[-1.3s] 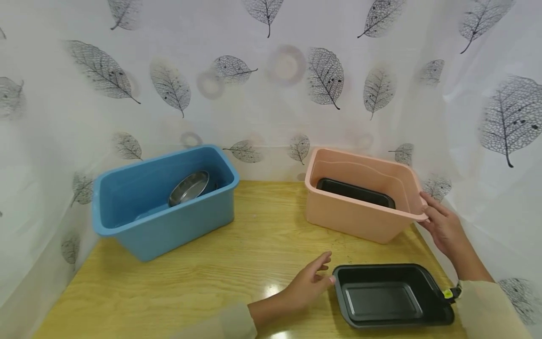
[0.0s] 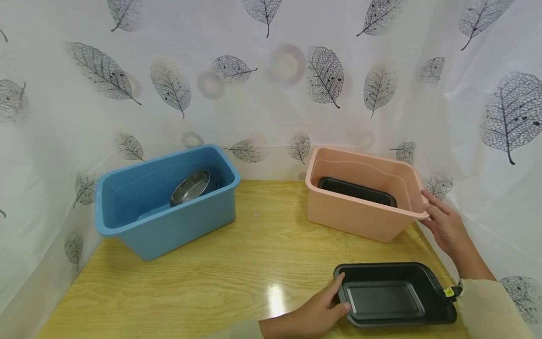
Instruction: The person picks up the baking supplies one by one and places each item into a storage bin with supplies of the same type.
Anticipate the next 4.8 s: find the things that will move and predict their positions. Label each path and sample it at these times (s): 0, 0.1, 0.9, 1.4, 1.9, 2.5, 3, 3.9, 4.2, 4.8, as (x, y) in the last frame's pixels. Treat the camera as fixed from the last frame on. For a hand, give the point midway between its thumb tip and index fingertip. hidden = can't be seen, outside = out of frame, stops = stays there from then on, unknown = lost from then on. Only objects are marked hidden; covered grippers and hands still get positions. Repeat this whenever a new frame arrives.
black rectangular loaf pan: (394, 295) (394, 295) (376, 278) (366, 271) (361, 256) (362, 229) (365, 198) (360, 175) stops
left hand: (348, 287) (347, 285) (333, 259) (325, 258) (316, 244) (308, 213) (312, 182) (324, 154) (329, 153) (341, 154)

